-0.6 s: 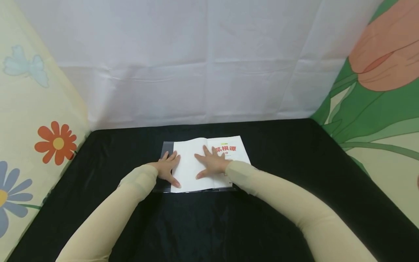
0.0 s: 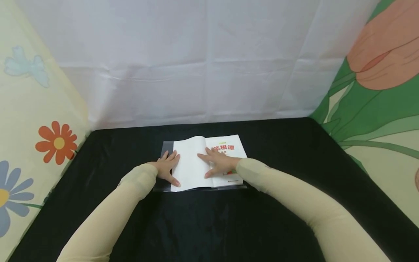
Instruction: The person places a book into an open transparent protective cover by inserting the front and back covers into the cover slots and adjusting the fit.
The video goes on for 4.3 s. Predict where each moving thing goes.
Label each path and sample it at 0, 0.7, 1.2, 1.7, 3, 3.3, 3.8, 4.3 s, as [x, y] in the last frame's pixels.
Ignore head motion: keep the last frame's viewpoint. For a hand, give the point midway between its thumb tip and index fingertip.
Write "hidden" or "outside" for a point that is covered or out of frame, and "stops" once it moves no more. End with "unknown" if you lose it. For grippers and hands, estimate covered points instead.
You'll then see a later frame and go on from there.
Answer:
white paperback book: [207, 163] [205, 163] [201, 163] [198, 163] hidden hidden [195, 164] [194, 164]

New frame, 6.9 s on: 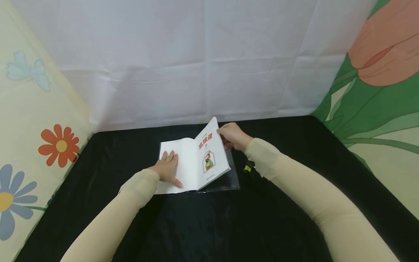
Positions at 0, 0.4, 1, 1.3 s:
white paperback book: [196, 162] [193, 161] [187, 163] [186, 163]
left hand: [188, 170] [188, 171] [190, 154] [197, 147]
right hand: [225, 132] [215, 130] [200, 132] [198, 133]

